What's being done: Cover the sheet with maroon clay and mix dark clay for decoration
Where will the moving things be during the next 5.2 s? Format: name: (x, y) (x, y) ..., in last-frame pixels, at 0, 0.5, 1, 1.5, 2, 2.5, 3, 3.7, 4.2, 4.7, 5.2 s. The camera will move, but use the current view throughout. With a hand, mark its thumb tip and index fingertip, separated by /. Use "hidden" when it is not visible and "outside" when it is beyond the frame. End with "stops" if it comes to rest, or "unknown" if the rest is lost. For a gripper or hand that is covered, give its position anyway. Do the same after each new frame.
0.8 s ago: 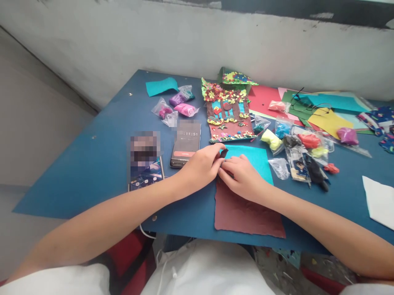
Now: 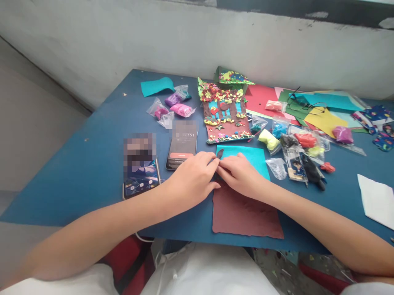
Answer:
dark clay strip: (219, 160) (218, 163) (219, 159) (218, 160) (221, 170) (223, 175) (221, 174) (222, 177) (221, 176) (222, 172) (218, 169)
left hand: (216, 182)/(216, 170) (216, 178)/(216, 169) (220, 179)/(219, 164) (226, 191)/(221, 166) (234, 209)/(223, 176) (232, 199)/(223, 168) (231, 197)/(219, 167) (231, 195)/(220, 164) (230, 196)/(219, 163) (230, 199)/(224, 172) (206, 201)/(218, 176)
right hand: (216, 166)/(223, 178) (223, 163)/(226, 174) (225, 159)/(215, 153) (224, 162)/(212, 156) (226, 174)/(213, 158) (229, 178)/(217, 163) (225, 179)/(215, 162) (224, 187)/(215, 163) (224, 192)/(217, 171) (228, 201)/(224, 179) (218, 204)/(217, 179)

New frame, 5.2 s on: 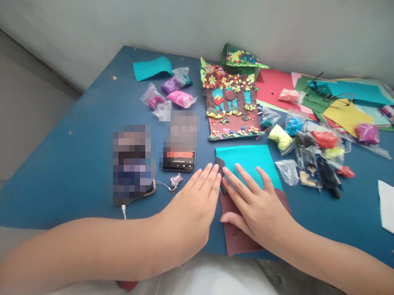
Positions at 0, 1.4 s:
left hand: (206, 207)/(221, 179) (214, 203)/(226, 189)
right hand: (220, 212)/(220, 182) (229, 185)/(231, 185)

